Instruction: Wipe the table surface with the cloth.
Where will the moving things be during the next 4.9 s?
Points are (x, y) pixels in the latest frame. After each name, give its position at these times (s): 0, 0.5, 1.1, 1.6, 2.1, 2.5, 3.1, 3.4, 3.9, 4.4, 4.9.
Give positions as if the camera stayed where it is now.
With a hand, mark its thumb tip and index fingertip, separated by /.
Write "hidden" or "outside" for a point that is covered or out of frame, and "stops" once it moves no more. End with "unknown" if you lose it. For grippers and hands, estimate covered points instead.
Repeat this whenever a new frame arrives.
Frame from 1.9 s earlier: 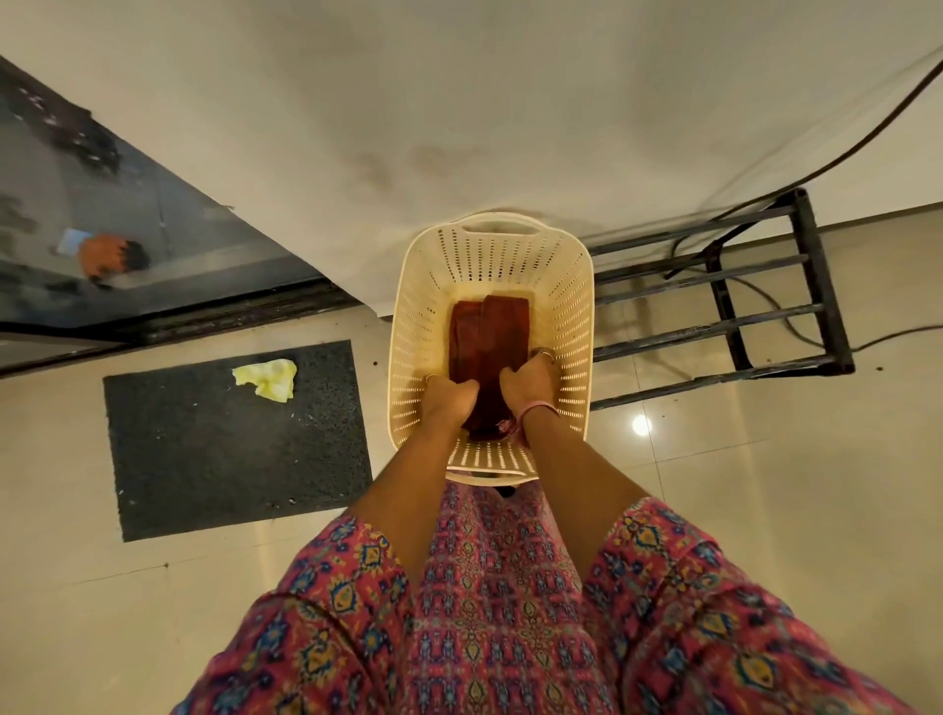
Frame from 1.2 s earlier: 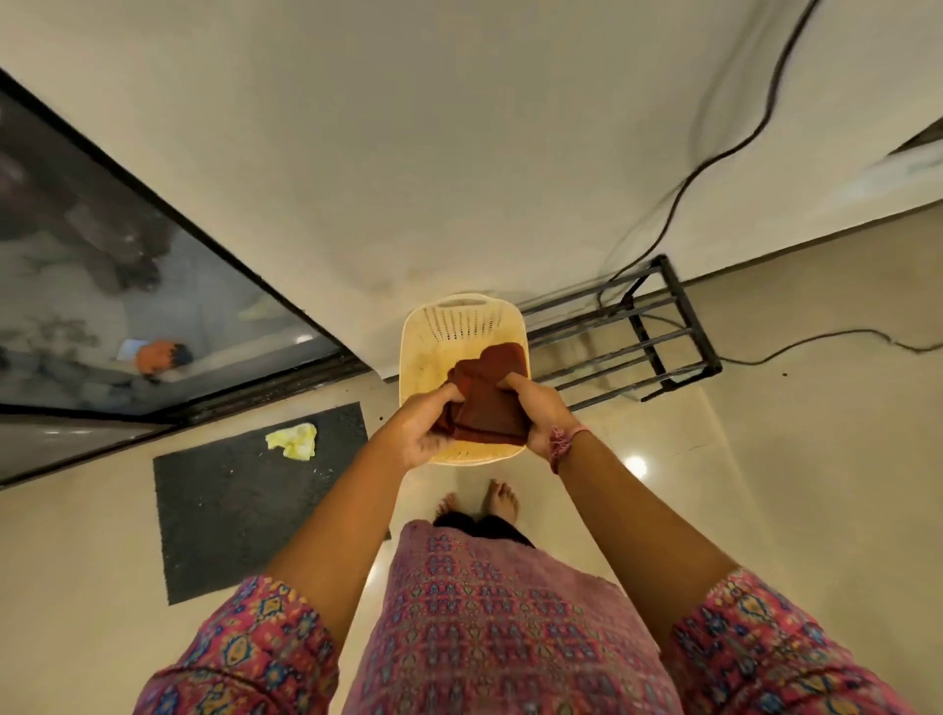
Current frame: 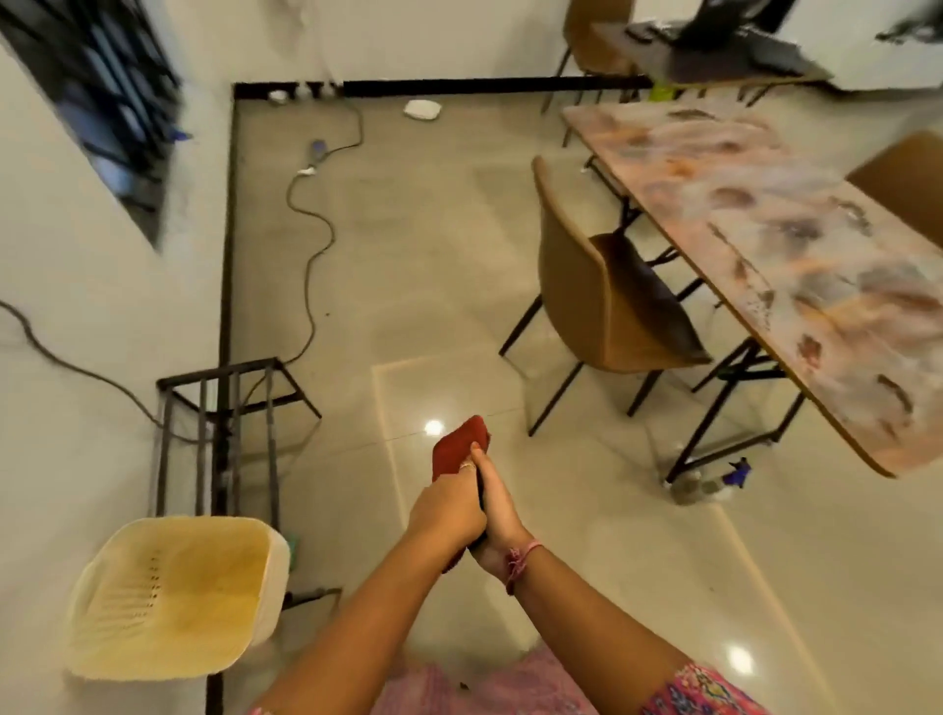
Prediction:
folded red cloth: (458, 469) (759, 496) outside outside (912, 408) (931, 410) (914, 424) (889, 357) (830, 371) (860, 409) (874, 332)
left hand: (466, 498)/(470, 453) (772, 566)/(762, 506) (874, 477)/(873, 471) (860, 394)/(854, 391) (823, 372)/(823, 387) (806, 366)/(808, 385) (801, 369)/(821, 379) (779, 356)/(814, 385) (763, 362)/(812, 382) (779, 355)/(815, 386) (812, 374)/(803, 395)
right hand: (473, 449)/(443, 459) (767, 503)/(743, 496) outside outside (898, 422)/(887, 393) (932, 434)/(908, 398) (919, 450)/(891, 412) (873, 366)/(867, 346) (838, 386)/(807, 363) (867, 432)/(839, 398) (857, 340)/(855, 324)

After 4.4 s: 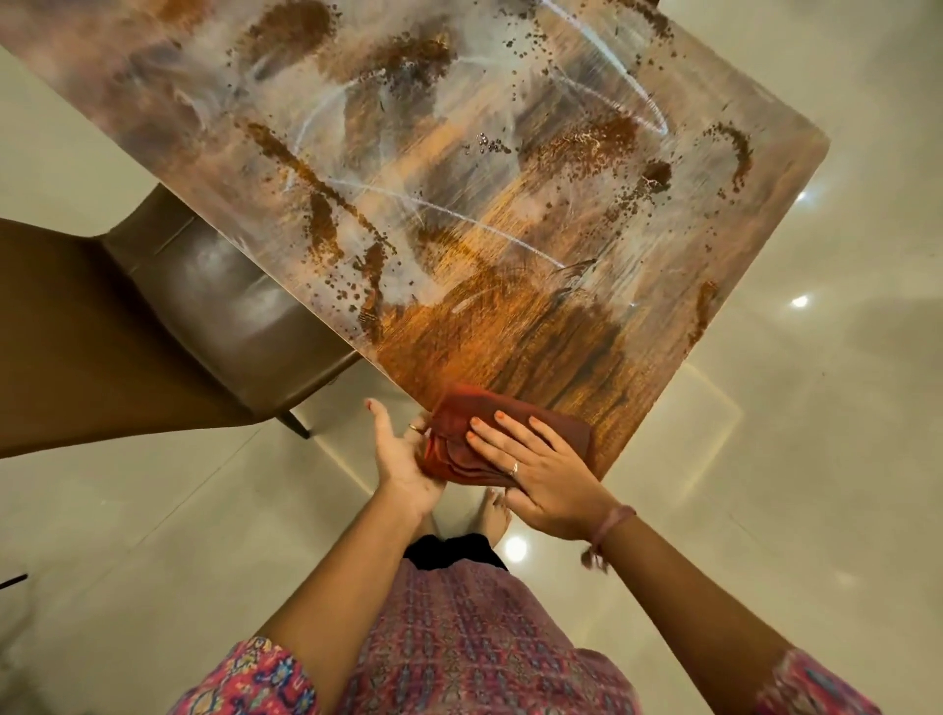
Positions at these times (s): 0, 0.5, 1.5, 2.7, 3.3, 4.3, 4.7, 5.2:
folded red cloth: (501, 438) (514, 265) (652, 309) (566, 302) (502, 301) (775, 104) (738, 202) (738, 233)
left hand: (378, 396)/(454, 401) (437, 400)/(454, 407) (476, 378)/(422, 375) (537, 371)/(496, 358) (524, 367)/(489, 359) (646, 300)/(618, 285) (675, 223)/(646, 217) (700, 224)/(678, 212)
right hand: (506, 486)/(471, 435) (490, 297)/(494, 251) (660, 348)/(630, 304) (592, 329)/(559, 294) (521, 338)/(485, 310) (755, 130)/(759, 96) (765, 233)/(729, 209) (773, 264)/(737, 241)

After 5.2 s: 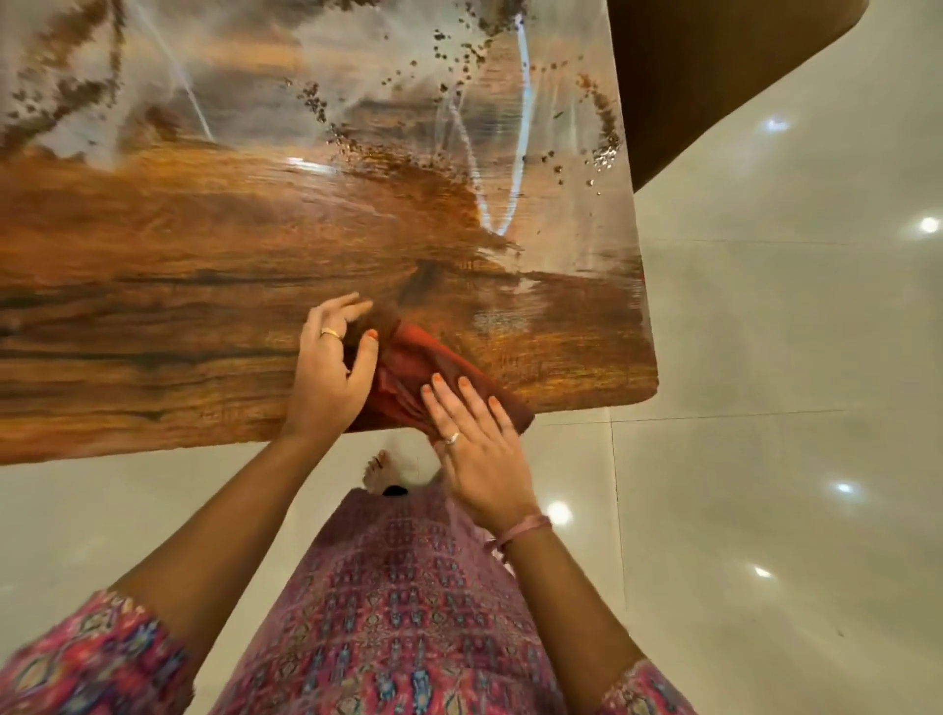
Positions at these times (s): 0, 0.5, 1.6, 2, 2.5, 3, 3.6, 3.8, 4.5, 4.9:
folded red cloth: (435, 383) (453, 231) (534, 246) (575, 13) (606, 302) (580, 13) (546, 17) (506, 62) (524, 58) (517, 90)
left hand: (367, 329)/(368, 302) (343, 304)/(341, 277) (423, 251)/(418, 223) (442, 229)/(434, 201) (470, 235)/(462, 216) (463, 239)/(451, 216) (411, 240)/(415, 226) (397, 232)/(400, 215) (349, 228)/(348, 210) (340, 214)/(340, 194)
right hand: (433, 441)/(427, 389) (431, 270)/(441, 230) (540, 285)/(518, 248) (582, 50)/(565, 26) (627, 341)/(594, 301) (575, 46)/(556, 18) (543, 53)/(541, 27) (491, 107)/(486, 71) (509, 84)/(515, 43) (529, 127)/(519, 93)

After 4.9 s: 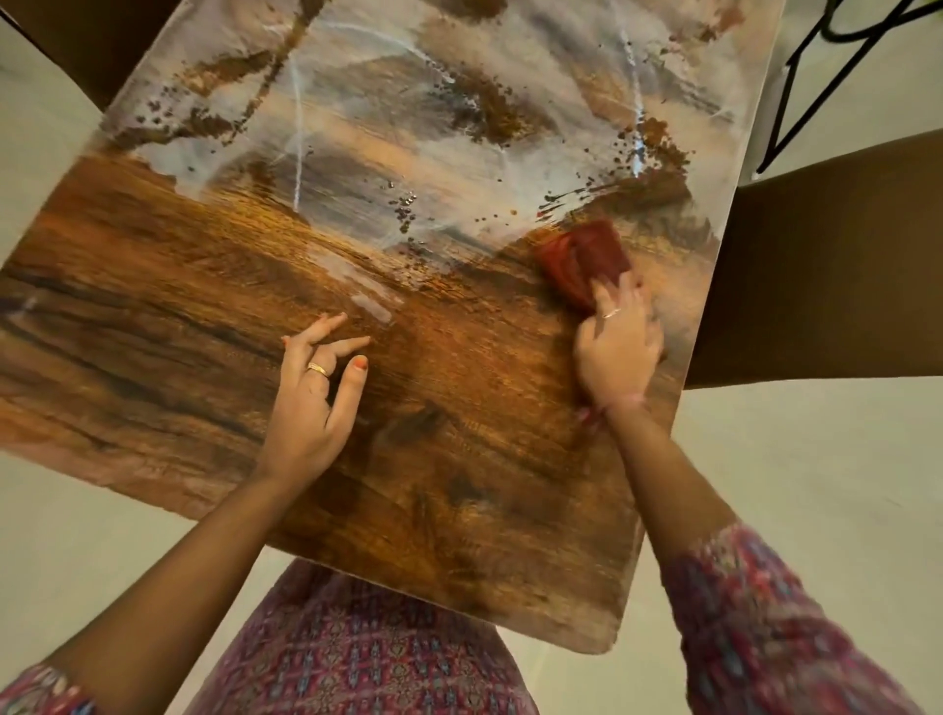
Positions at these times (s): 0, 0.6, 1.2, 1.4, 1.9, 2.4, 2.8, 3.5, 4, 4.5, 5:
folded red cloth: (597, 283) (313, 358) (403, 213) (235, 294) (329, 171) (459, 160) (106, 151) (140, 87) (391, 57) (257, 83) (490, 227)
left hand: (359, 356)/(370, 334) (310, 342)/(319, 321) (228, 324)/(248, 311) (143, 253)/(166, 242) outside/(16, 156) (30, 159)/(66, 170) (5, 168)/(62, 180) (15, 143)/(77, 160) (38, 114)/(94, 134) (5, 96)/(88, 130) outside/(76, 147)
right hand: (593, 322)/(599, 284) (317, 414)/(296, 372) (405, 247)/(419, 226) (228, 355)/(206, 321) (299, 209)/(326, 178) (434, 198)/(463, 172) (104, 202)/(99, 169) (150, 137)/(141, 103) (371, 88)/(391, 59) (268, 120)/(255, 88) (454, 250)/(485, 217)

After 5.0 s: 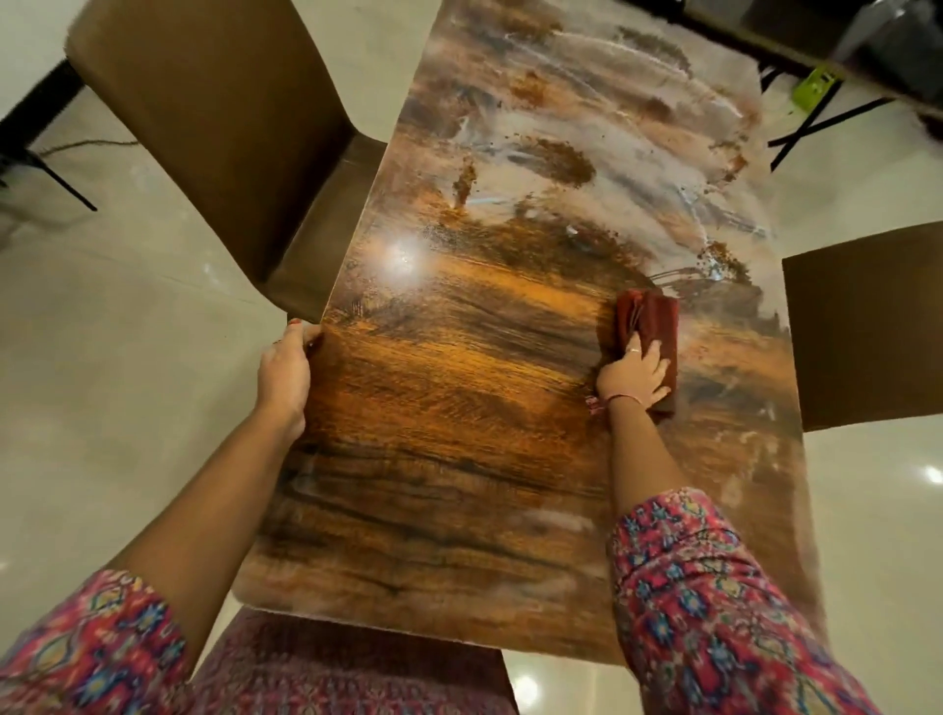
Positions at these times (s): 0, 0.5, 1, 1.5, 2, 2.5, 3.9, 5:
folded red cloth: (647, 345) (406, 375) (363, 341) (426, 132) (429, 107) (432, 205) (577, 125) (626, 148)
left hand: (297, 319)/(333, 330) (281, 317)/(309, 339) (252, 260)/(277, 285) (322, 156)/(335, 172) (341, 127)/(351, 140) (394, 100)/(391, 128) (398, 101)/(405, 125) (520, 152)/(534, 149)
right hand: (621, 366)/(634, 336) (383, 406)/(396, 362) (324, 349)/(355, 328) (408, 147)/(414, 128) (414, 129)/(414, 111) (413, 222)/(419, 207) (554, 132)/(580, 117) (605, 168)/(614, 149)

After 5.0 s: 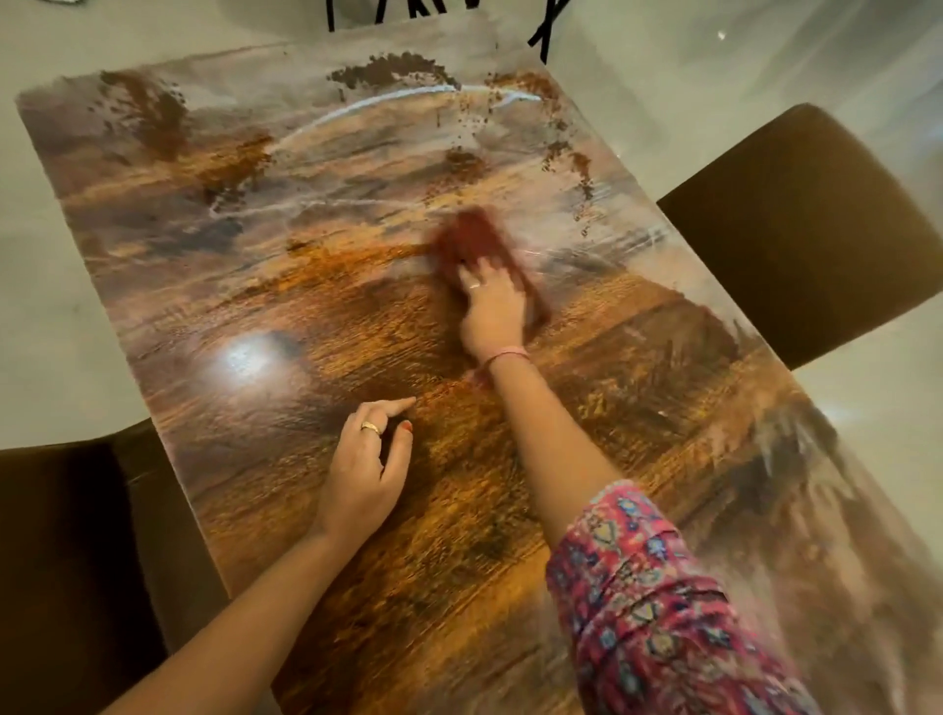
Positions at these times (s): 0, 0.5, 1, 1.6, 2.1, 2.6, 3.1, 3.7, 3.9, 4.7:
folded red cloth: (486, 267) (627, 254) (728, 301) (652, 237) (696, 254) (272, 331) (585, 231) (162, 376) (176, 425) (171, 433)
left hand: (403, 424)/(414, 400) (442, 411)/(450, 401) (457, 415)/(471, 405) (466, 387)/(480, 377) (467, 394)/(478, 387) (406, 401)/(413, 425) (330, 418)/(358, 436) (74, 472)/(103, 525) outside outside
right hand: (482, 308)/(470, 270) (631, 288)/(614, 244) (689, 313)/(706, 285) (648, 267)/(639, 227) (667, 274)/(681, 242) (298, 357)/(256, 346) (564, 251)/(572, 221) (155, 424)/(141, 388) (175, 476)/(156, 429) (157, 502)/(168, 416)

